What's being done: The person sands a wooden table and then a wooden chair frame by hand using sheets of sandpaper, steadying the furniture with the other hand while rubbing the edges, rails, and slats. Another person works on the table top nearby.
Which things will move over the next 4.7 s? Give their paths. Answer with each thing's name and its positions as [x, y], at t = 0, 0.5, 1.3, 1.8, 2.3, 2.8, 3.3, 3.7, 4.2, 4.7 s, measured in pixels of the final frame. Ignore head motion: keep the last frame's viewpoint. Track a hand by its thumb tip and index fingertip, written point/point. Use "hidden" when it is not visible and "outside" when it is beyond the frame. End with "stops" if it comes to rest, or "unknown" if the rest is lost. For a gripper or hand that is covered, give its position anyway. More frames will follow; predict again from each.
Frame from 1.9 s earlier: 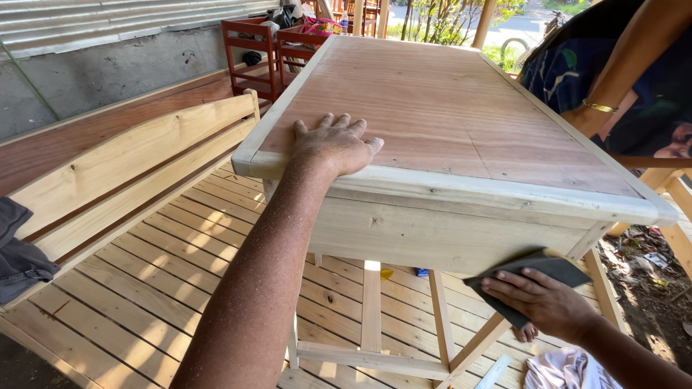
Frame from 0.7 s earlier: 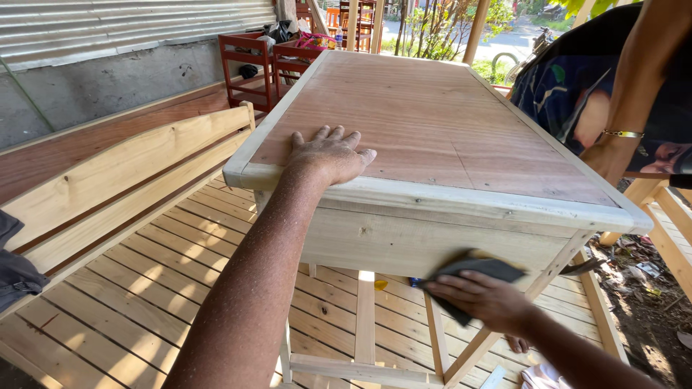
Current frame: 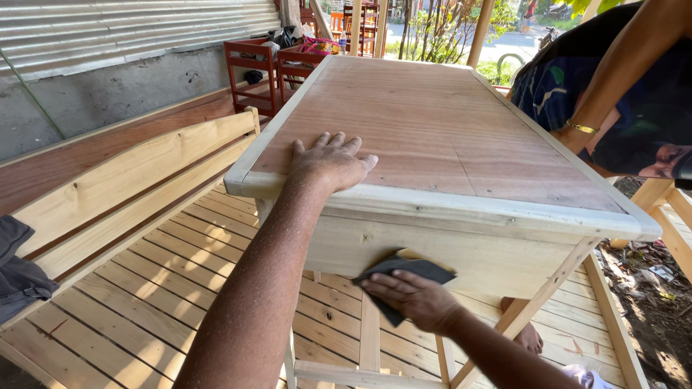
dark gray sandpaper sheet: [402, 281] [451, 290] [387, 262] [395, 255] [406, 264] [417, 269] [498, 265] [346, 248] [338, 246] [326, 241]
left hand: [376, 157]/[359, 137] [381, 158]/[362, 138] [384, 158]/[363, 137] [394, 156]/[372, 136] [404, 161]/[390, 138] [340, 151]/[331, 129] [340, 158]/[334, 133] [341, 160]/[338, 137] [342, 157]/[338, 133] [343, 154]/[338, 132]
right hand: [401, 301]/[370, 291] [445, 313]/[412, 304] [390, 290]/[355, 271] [387, 283]/[360, 256] [402, 287]/[366, 261] [389, 298]/[366, 254] [448, 269]/[461, 235] [344, 275]/[311, 239] [324, 273]/[299, 236] [312, 272]/[288, 229]

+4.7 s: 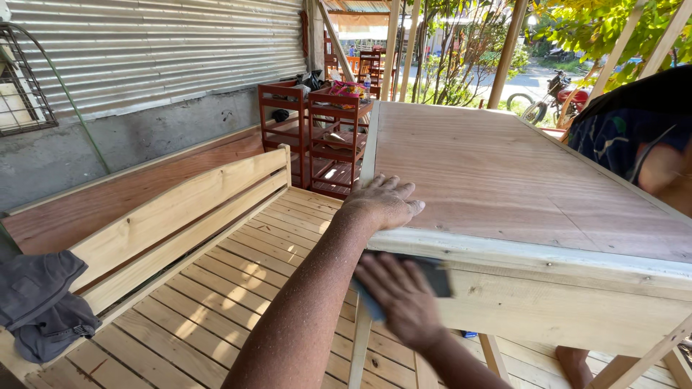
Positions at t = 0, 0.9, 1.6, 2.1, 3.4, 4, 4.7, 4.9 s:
dark gray sandpaper sheet: [398, 280] [404, 281] [530, 303] [577, 310] [631, 347] [683, 330] outside outside
left hand: [422, 202]/[410, 182] [418, 198]/[408, 181] [421, 202]/[405, 182] [488, 213]/[468, 190] [493, 211]/[471, 192] [494, 212]/[474, 194] stops
right hand: [383, 308]/[364, 267] [385, 300]/[365, 265] [489, 309]/[490, 281] [544, 315]/[534, 283] [621, 329]/[658, 327] [664, 309]/outside outside outside

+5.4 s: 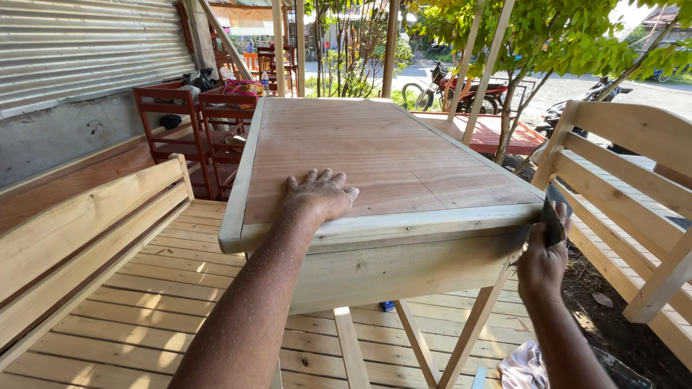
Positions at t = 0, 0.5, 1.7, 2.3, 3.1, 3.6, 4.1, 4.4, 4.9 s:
dark gray sandpaper sheet: [555, 214] [459, 222] [477, 226] [427, 232] [347, 230] [325, 212] [413, 188] [447, 184] [356, 186]
left hand: [355, 188]/[343, 173] [354, 191]/[343, 173] [290, 190]/[293, 180] [255, 159]/[299, 186] [259, 157]/[295, 172] [277, 154]/[281, 161] [291, 188]/[282, 172] [293, 188]/[274, 170] [262, 188]/[245, 178]
right hand: [540, 216]/[552, 198] [434, 246]/[434, 214] [434, 222]/[439, 187] [386, 236]/[390, 201] [322, 251]/[317, 225] [302, 227]/[292, 215] [378, 196]/[375, 188] [412, 187]/[409, 186] [329, 192]/[328, 181]

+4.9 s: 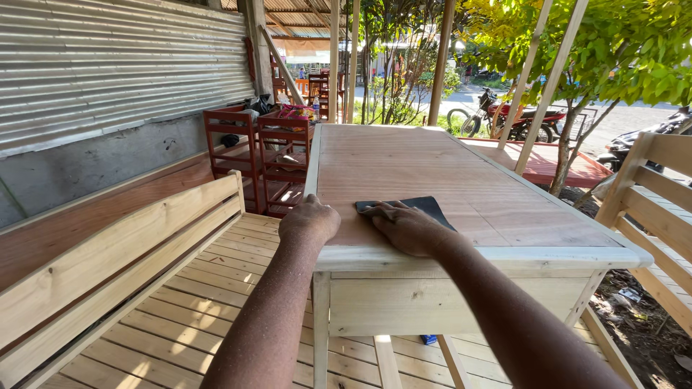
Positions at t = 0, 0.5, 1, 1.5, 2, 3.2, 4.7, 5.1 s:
dark gray sandpaper sheet: [409, 214] [415, 212] [470, 210] [428, 230] [377, 249] [348, 292] [329, 311] outside
left hand: [320, 210]/[305, 200] [314, 215]/[308, 199] [323, 212]/[321, 190] [324, 195]/[329, 198] [303, 206]/[330, 194] [349, 325]/[350, 284] [334, 332]/[341, 330] outside
right hand: [383, 218]/[381, 207] [388, 217]/[385, 206] [431, 210]/[426, 197] [389, 244]/[375, 223] [378, 269]/[363, 253] [393, 272]/[384, 269] [376, 331]/[359, 338] [364, 346]/[340, 336]

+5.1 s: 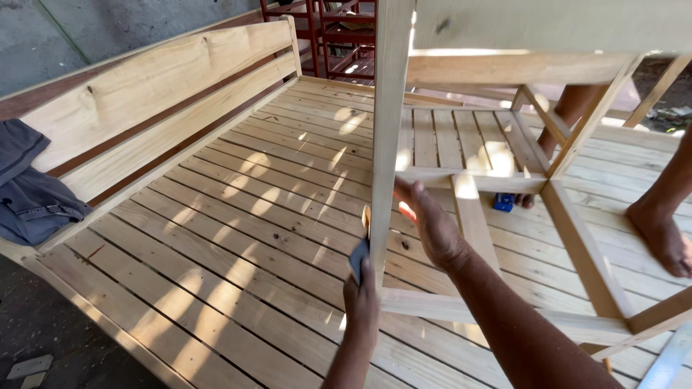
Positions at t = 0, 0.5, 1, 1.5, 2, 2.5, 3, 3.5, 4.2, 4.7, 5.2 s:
dark gray sandpaper sheet: [361, 251] [357, 282] [360, 278] [367, 275] [368, 244] [383, 225] [380, 213] [377, 192] [384, 76] [389, 43] [379, 65]
left hand: [366, 249]/[375, 250] [365, 272]/[375, 278] [361, 271]/[366, 260] [388, 275]/[369, 249] [393, 265]/[399, 231] [392, 249]/[411, 213] [383, 231]/[410, 198] [385, 213]/[410, 174] [389, 126]/[423, 59] [402, 104]/[428, 24] [383, 116]/[411, 40]
right hand: [419, 181]/[384, 175] [403, 173]/[371, 144] [390, 184]/[367, 155] [408, 200]/[393, 200] [428, 232]/[413, 233] [444, 232]/[418, 232] [444, 236]/[408, 230] [444, 233]/[406, 234] [496, 116]/[459, 72] [550, 106]/[499, 73] [532, 89]/[479, 50]

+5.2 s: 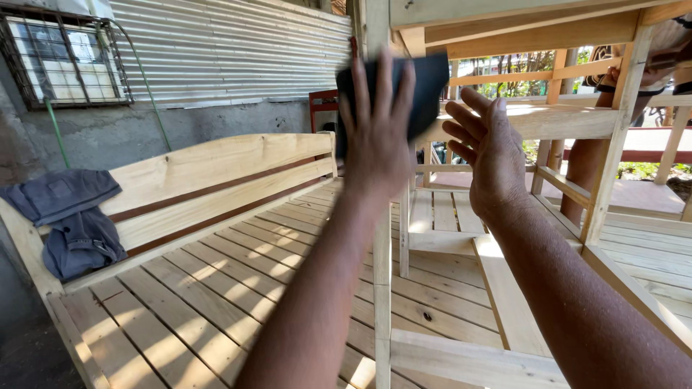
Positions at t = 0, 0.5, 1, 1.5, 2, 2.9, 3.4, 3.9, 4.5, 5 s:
dark gray sandpaper sheet: [389, 103] [393, 136] [398, 143] [397, 154] [387, 133] [381, 211] [386, 203] [385, 211] [389, 291] [390, 310]
left hand: [395, 146]/[411, 82] [389, 176]/[411, 122] [395, 185]/[418, 135] [399, 188]/[420, 140] [416, 181]/[394, 160] [387, 162]/[415, 155] [397, 138]/[401, 142] [406, 226]/[403, 194] [396, 277]/[386, 255] [401, 332]/[385, 314]
right hand: [504, 100]/[464, 92] [504, 111]/[470, 94] [485, 121]/[451, 107] [493, 127]/[460, 120] [472, 131]/[444, 119] [493, 139]/[472, 127] [504, 139]/[484, 126] [504, 151]/[483, 138] [496, 178]/[474, 168] [494, 223]/[472, 222]

